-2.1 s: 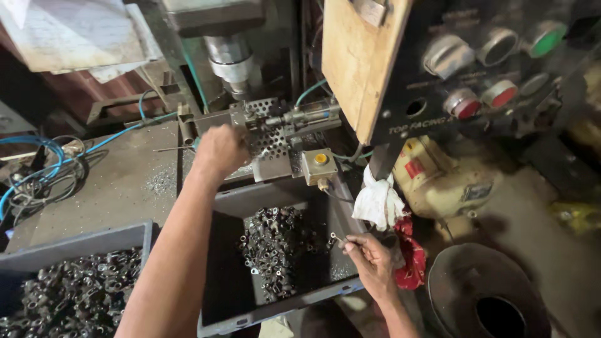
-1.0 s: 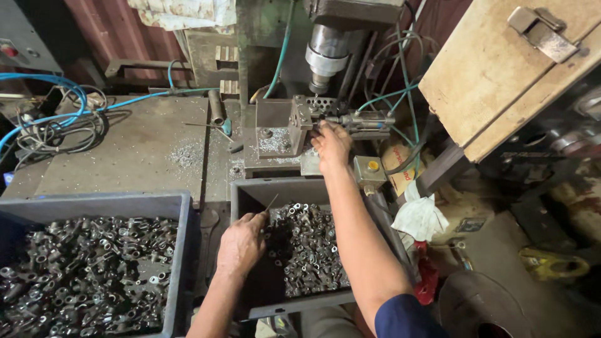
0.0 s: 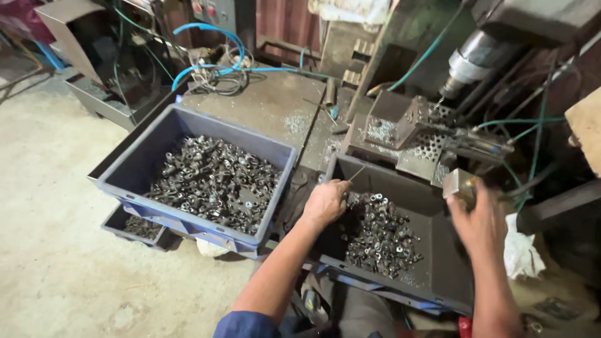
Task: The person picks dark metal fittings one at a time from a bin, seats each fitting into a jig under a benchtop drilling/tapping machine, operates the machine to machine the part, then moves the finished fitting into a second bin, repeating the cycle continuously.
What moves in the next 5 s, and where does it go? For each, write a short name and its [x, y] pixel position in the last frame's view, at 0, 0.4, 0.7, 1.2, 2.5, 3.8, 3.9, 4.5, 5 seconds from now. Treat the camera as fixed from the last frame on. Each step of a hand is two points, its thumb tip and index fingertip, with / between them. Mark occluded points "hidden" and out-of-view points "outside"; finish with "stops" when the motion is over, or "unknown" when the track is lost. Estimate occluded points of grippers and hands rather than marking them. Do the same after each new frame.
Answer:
thin metal hand tool: [354, 177] [294, 165] hidden hidden [231, 153] [338, 224] [336, 231] [410, 138] [398, 150]
dark metal eye fitting: hidden hidden hidden hidden [242, 173] [464, 256] [464, 256] [448, 257] [444, 258]
left hand: [344, 196]/[349, 187] [285, 183]/[289, 171] [245, 189]/[241, 196] [248, 199]/[245, 204] [254, 178]/[250, 180] [333, 239]/[340, 216] [332, 241]/[340, 219] [399, 146]/[404, 138] [419, 125]/[411, 131]
right hand: [450, 199]/[477, 181] [419, 266]/[438, 251] [421, 266]/[437, 256] [421, 264]/[434, 255] [416, 260]/[429, 251] [455, 259]/[459, 248] [454, 261]/[458, 251] [447, 265]/[446, 261] [440, 268]/[442, 263]

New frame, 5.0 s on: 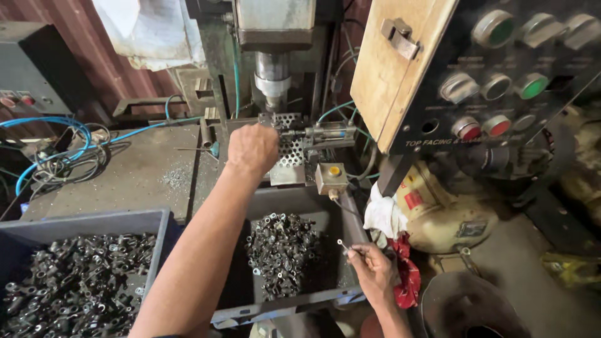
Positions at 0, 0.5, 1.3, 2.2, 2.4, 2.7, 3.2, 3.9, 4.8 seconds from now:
thin metal hand tool: [260, 169] [263, 179] [254, 216] [254, 215] [254, 215] [255, 213] [221, 213] hidden hidden
dark metal eye fitting: [344, 246] [344, 247] [286, 150] [289, 141] [286, 133] stops
left hand: [267, 140]/[265, 148] [255, 187]/[257, 181] [245, 238]/[247, 221] [245, 237]/[247, 220] [245, 236]/[247, 220] [246, 234]/[247, 218] [222, 220]/[225, 211] [158, 261]/[158, 261] [151, 264]/[142, 259]
right hand: [351, 254]/[352, 248] [352, 254]/[353, 248] [296, 142]/[297, 145] [301, 136]/[302, 133] [299, 146]/[298, 139] [334, 176]/[343, 160] [328, 234]/[344, 205] [323, 238]/[332, 219] [324, 250]/[328, 233]

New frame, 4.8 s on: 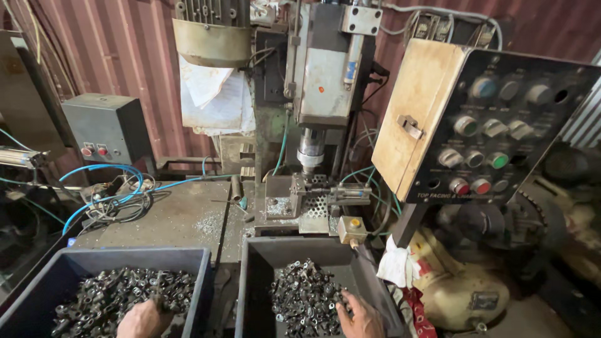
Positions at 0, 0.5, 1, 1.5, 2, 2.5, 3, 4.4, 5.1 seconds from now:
thin metal hand tool: hidden [249, 332] outside outside [275, 304] hidden hidden [276, 263] [274, 261]
dark metal eye fitting: [158, 302] outside [288, 326] [336, 317] [345, 300] [344, 301] [343, 304] [317, 201] [315, 193]
left hand: [174, 309]/[166, 304] outside outside outside/[275, 325] [271, 320]/[278, 297] [289, 203]/[289, 205] [298, 199]/[296, 204] [270, 287]/[274, 273] [269, 286]/[271, 274]
right hand: [340, 307]/[343, 290] outside outside/[284, 324] [343, 330]/[338, 321] [348, 316]/[351, 305] [349, 320]/[349, 314] [349, 324]/[347, 317] [324, 198]/[325, 198] [354, 236]/[360, 222]

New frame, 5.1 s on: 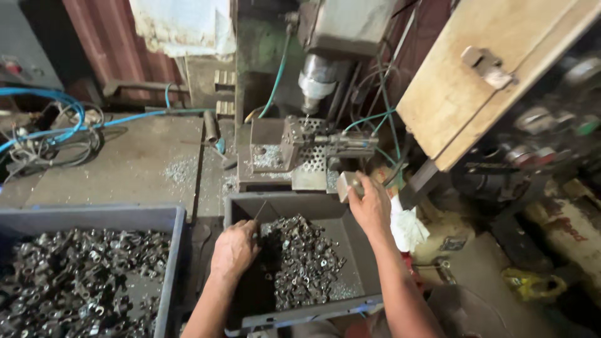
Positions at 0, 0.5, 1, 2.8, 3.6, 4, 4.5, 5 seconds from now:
thin metal hand tool: [258, 213] [255, 209] hidden hidden hidden [198, 245] [327, 223] [292, 185]
dark metal eye fitting: hidden hidden hidden hidden hidden [225, 285] [339, 254] [328, 263]
left hand: [253, 240]/[255, 228] [249, 232]/[251, 223] [139, 237]/[141, 230] [130, 251]/[130, 257] [131, 254]/[118, 257] [234, 284]/[217, 271] [338, 264]/[332, 251] [294, 190]/[295, 178]
right hand: [349, 188]/[357, 173] [336, 233]/[349, 210] [320, 273]/[327, 254] [312, 244]/[318, 235] [325, 253]/[331, 241] [324, 276]/[330, 259] [338, 252]/[331, 247] [337, 260]/[328, 253]

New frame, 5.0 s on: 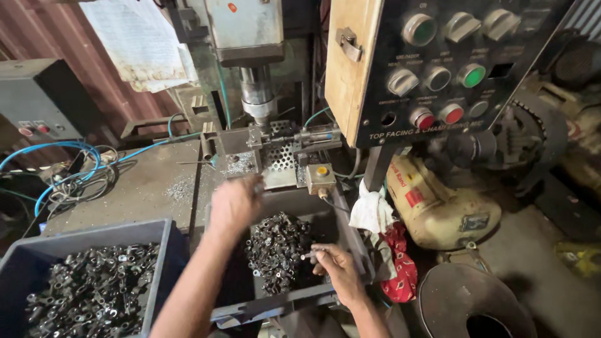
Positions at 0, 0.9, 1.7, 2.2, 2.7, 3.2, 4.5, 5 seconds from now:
thin metal hand tool: [258, 187] [234, 184] [249, 222] [249, 219] [247, 218] [247, 217] [131, 265] [130, 269]
dark metal eye fitting: [309, 256] [316, 256] [278, 154] [281, 149] [276, 140] stops
left hand: [259, 191]/[261, 180] [241, 186]/[244, 181] [244, 243]/[246, 229] [243, 242]/[247, 227] [243, 242]/[245, 227] [243, 241]/[245, 229] [147, 280]/[149, 288] [146, 284]/[146, 297]
right hand: [321, 254]/[314, 248] [322, 262]/[323, 256] [293, 150]/[294, 150] [299, 150]/[302, 149] [289, 155]/[292, 145] [323, 181]/[330, 163] [308, 267]/[314, 251] [307, 268]/[312, 252]

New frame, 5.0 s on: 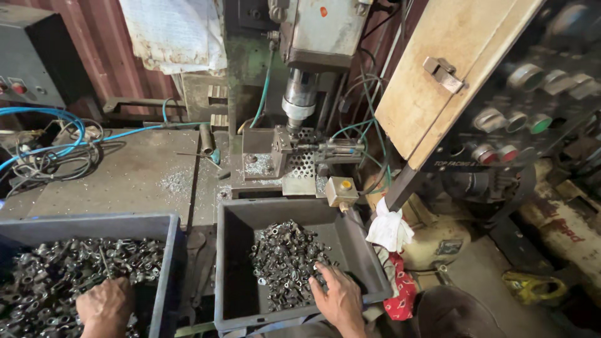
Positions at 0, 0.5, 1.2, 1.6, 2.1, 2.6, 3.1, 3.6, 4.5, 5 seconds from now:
thin metal hand tool: [105, 264] [139, 253] [197, 234] [281, 272] [284, 272] [266, 178] hidden hidden [253, 226] [253, 219]
dark metal eye fitting: hidden hidden [246, 256] [318, 272] [328, 265] [318, 270] [312, 276] [314, 274] [296, 161] [295, 148]
left hand: [123, 282]/[119, 297] [123, 270]/[114, 275] [234, 257]/[230, 253] [303, 273]/[305, 275] [296, 278]/[290, 250] [268, 179]/[270, 174] [272, 158]/[267, 161] [274, 161]/[271, 157] [244, 248]/[249, 233] [246, 248]/[250, 230]
right hand: [313, 279]/[318, 264] [306, 277]/[313, 260] [304, 283]/[310, 262] [318, 279]/[321, 262] [324, 273]/[321, 260] [314, 282]/[314, 270] [313, 288]/[312, 280] [315, 285]/[314, 277] [301, 161]/[302, 161] [301, 169]/[301, 159]

